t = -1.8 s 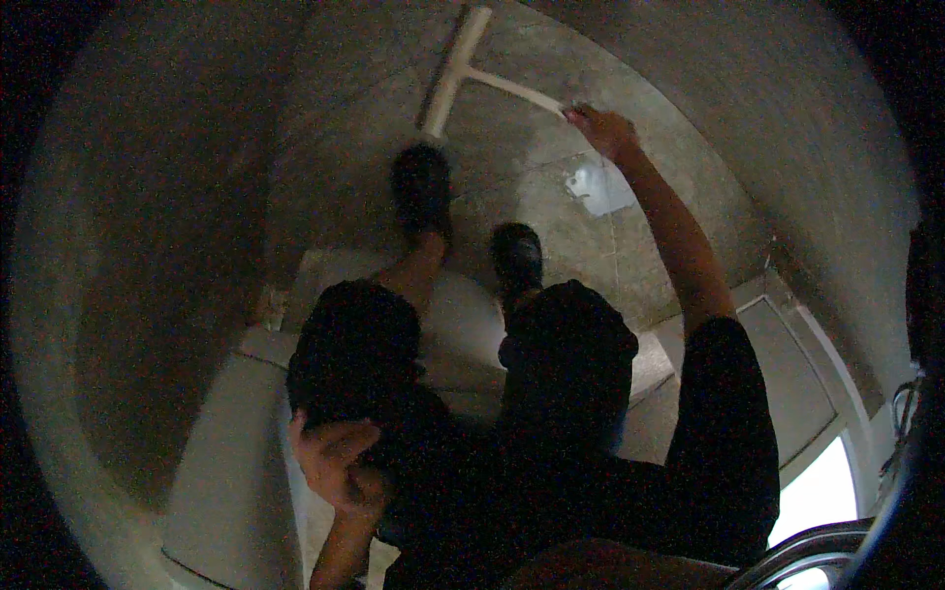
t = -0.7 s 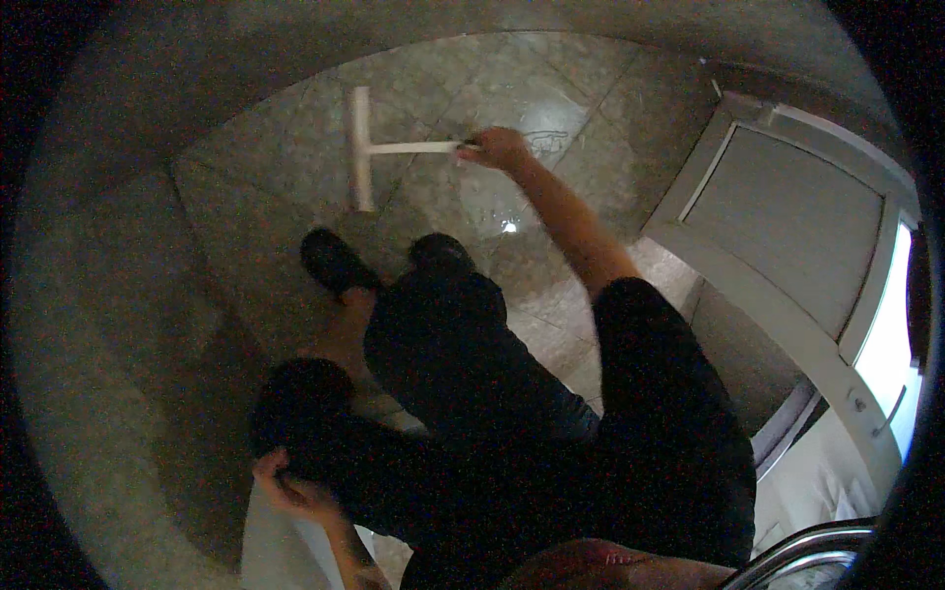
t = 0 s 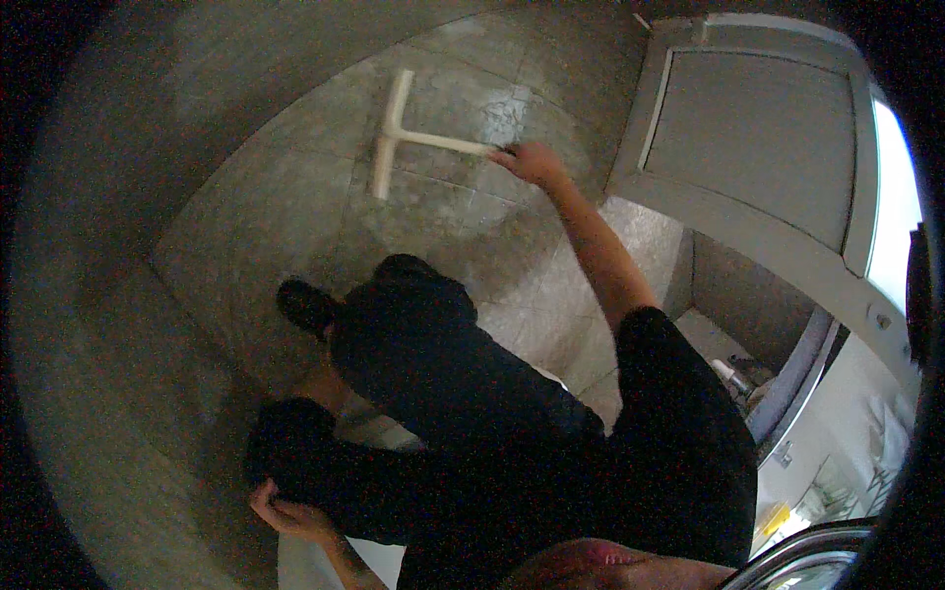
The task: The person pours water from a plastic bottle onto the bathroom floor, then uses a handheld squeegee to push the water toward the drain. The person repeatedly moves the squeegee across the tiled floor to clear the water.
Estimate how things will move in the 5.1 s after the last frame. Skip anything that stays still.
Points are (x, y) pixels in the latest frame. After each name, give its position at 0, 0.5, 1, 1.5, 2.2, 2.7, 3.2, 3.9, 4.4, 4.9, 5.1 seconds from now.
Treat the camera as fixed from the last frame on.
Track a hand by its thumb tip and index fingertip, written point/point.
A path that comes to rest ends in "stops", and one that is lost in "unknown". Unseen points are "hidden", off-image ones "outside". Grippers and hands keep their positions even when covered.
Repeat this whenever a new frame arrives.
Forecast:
white handheld squeegee: (408, 136) (488, 150) (532, 172) (495, 93) (562, 236) (497, 115) (578, 294) (606, 299) (598, 298) (610, 294) (614, 297)
white panelled door: (768, 170) (768, 170) (768, 170) (768, 170) (768, 170) (768, 170) (768, 170) (768, 170) (704, 188) (698, 148) (659, 199)
left hand: (271, 496)/(267, 483) (272, 488)/(267, 476) (282, 465)/(243, 447) (346, 440)/(330, 415) (380, 441)/(389, 424) (363, 467)/(361, 450) (358, 453)/(366, 440) (689, 451)/(712, 425) (792, 370)/(848, 349) (789, 346)/(829, 343) (768, 343)/(804, 320)
right hand: (490, 156)/(504, 151) (539, 191)/(553, 193) (579, 231)/(581, 246) (539, 142)/(549, 158) (591, 296)/(590, 303) (530, 180)/(530, 189) (600, 349)/(600, 354) (581, 321)/(569, 329) (573, 332)/(572, 335) (585, 333)/(578, 334) (578, 340)/(583, 340)

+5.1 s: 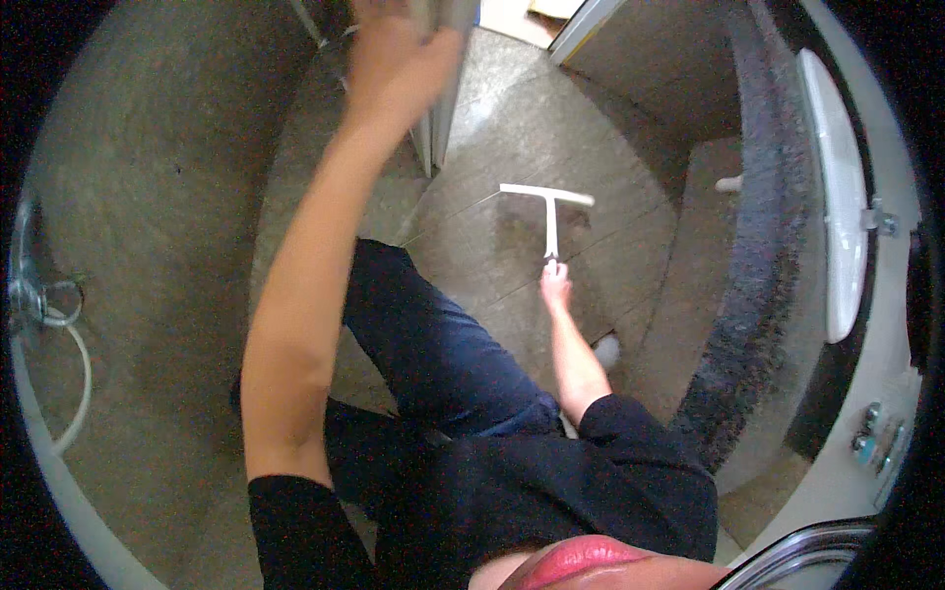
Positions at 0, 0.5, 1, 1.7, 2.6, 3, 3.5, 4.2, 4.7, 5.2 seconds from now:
white handheld squeegee: (551, 204) (524, 147) (533, 204) (542, 283) (510, 322) (594, 347) (482, 248) (559, 261) (543, 231) (497, 167)
white panelled door: (440, 81) (212, 120) (214, 167) (218, 138) (227, 142) (236, 135) (247, 134) (227, 131) (196, 108) (187, 139)
left hand: (449, 18)/outside (146, 205)/(144, 209) (53, 287)/(59, 261) (73, 271)/(79, 245) (50, 276)/(54, 246) (46, 269)/(50, 248) (67, 254)/(62, 239) (71, 277)/(79, 243) (146, 183)/(148, 178) (124, 238)/(128, 221)
right hand: (546, 267)/(556, 265) (530, 191)/(530, 197) (464, 109)/(476, 96) (551, 358)/(561, 335) (565, 338)/(577, 336) (632, 369)/(646, 367) (542, 281)/(551, 288) (586, 311)/(592, 324) (549, 282)/(546, 298) (526, 215)/(532, 221)

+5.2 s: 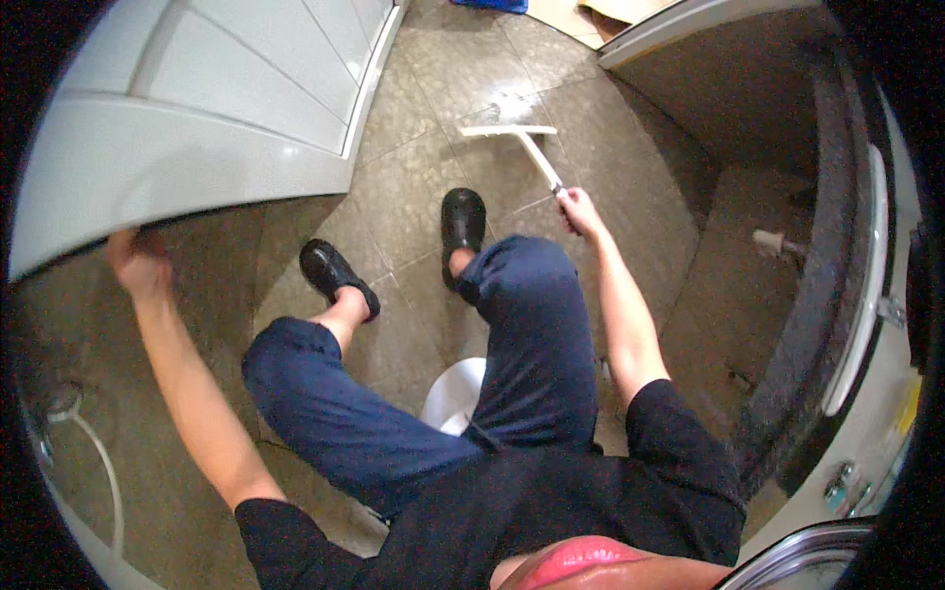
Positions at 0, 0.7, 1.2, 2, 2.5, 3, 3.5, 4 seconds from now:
white handheld squeegee: (527, 140) (478, 46) (502, 118) (514, 149) (422, 71) (568, 161) (460, 115) (610, 184)
white panelled door: (192, 111) (236, 107) (215, 91) (281, 90) stops
left hand: (124, 225)/(128, 206) (55, 296)/(57, 266) (84, 299)/(89, 242) (388, 221)/(364, 177) (536, 270)/(546, 255) (533, 255)/(535, 241) (510, 255)/(531, 247) (523, 263)/(541, 249)
right hand: (556, 192)/(561, 198) (474, 69)/(484, 61) (518, 200)/(519, 167) (534, 201)/(536, 211) (471, 86)/(483, 90) (624, 179)/(635, 188) (508, 128)/(527, 136) (647, 224)/(651, 230)

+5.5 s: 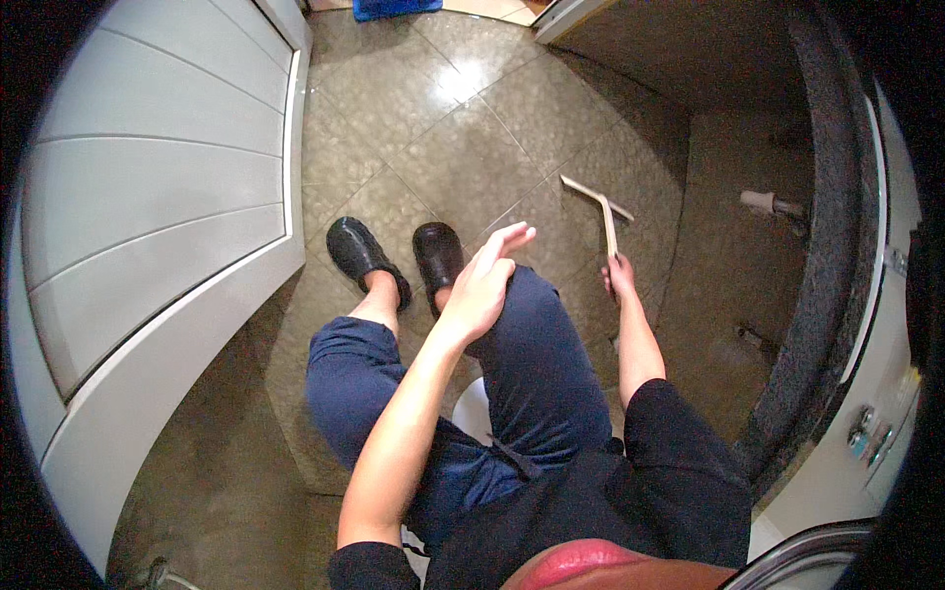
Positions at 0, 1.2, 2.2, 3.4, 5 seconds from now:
white handheld squeegee: (607, 209) (602, 267) (671, 162) (619, 285) (540, 429)
left hand: (505, 260)/(520, 228) (514, 301)/(491, 210) (539, 276)/(549, 261) (514, 294)/(519, 274) (707, 551)/(718, 518)
right hand: (609, 254)/(607, 255) (606, 316)/(600, 312) (667, 182)/(679, 172) (594, 347)/(604, 339) (537, 443)/(529, 443)

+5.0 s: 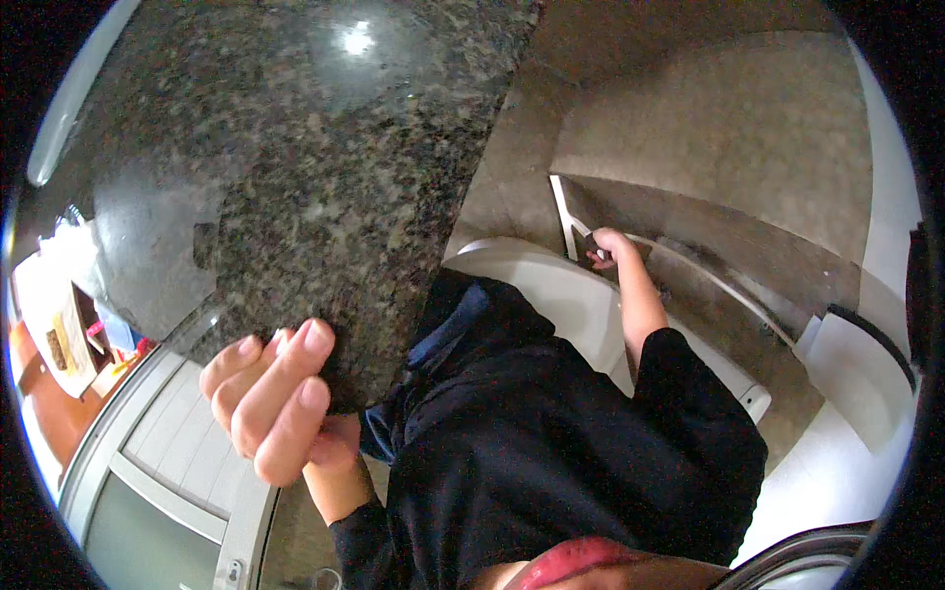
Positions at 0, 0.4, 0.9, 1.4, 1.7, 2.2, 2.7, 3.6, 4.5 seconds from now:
white handheld squeegee: (573, 221) (544, 189) (490, 175) (427, 163) (424, 219) (463, 126) (455, 210) (433, 174) (507, 125)
left hand: (334, 483)/(302, 391) (329, 468)/(312, 413) (318, 470)/(301, 432) (293, 468)/(272, 433) (293, 487)/(261, 456) (312, 483)/(280, 453) (314, 494)/(282, 462) (325, 513)/(286, 458) (325, 482)/(301, 450)
right hand: (587, 233)/(583, 243) (489, 203)/(489, 204) (416, 152)/(411, 160) (491, 196)/(470, 178) (454, 190)/(457, 175) (483, 105)/(492, 91) (477, 179)/(482, 160) (475, 151)/(483, 134) (520, 141)/(523, 148)

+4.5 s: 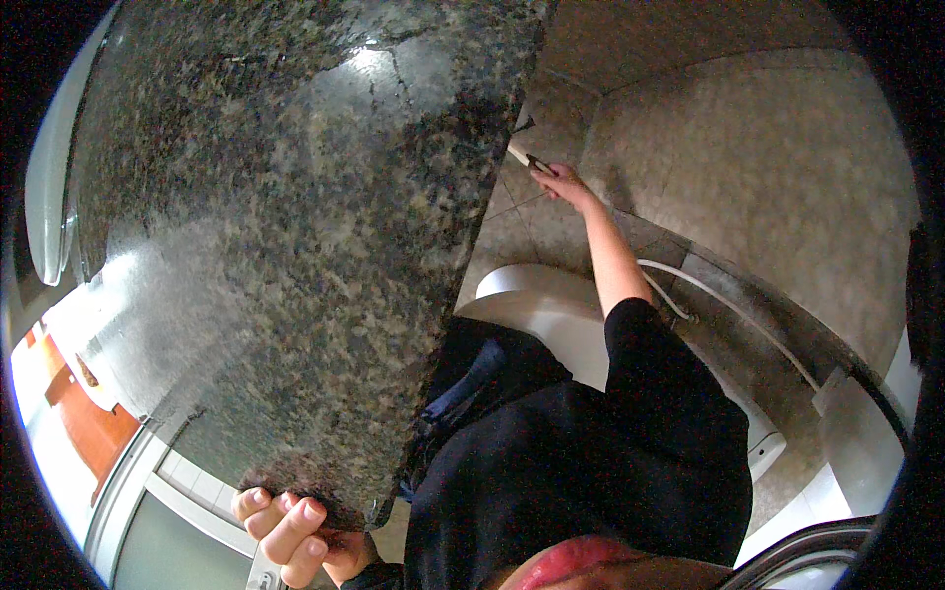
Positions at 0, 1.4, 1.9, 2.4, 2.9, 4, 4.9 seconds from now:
white handheld squeegee: (520, 153) (548, 105) (517, 126) (483, 152) (444, 183) (279, 185) (377, 178)
left hand: (328, 560)/(307, 544) (361, 581)/(343, 557) outside/(314, 575) (320, 584)/(287, 525) (291, 502)/(291, 498) (253, 354)/(248, 337) (263, 364)/(250, 350)
right hand: (534, 171)/(538, 176) (539, 133)/(542, 144) (529, 118)/(541, 113) (528, 148)/(529, 163) (488, 212)/(500, 211) (321, 192)/(326, 186) (438, 194)/(416, 176)

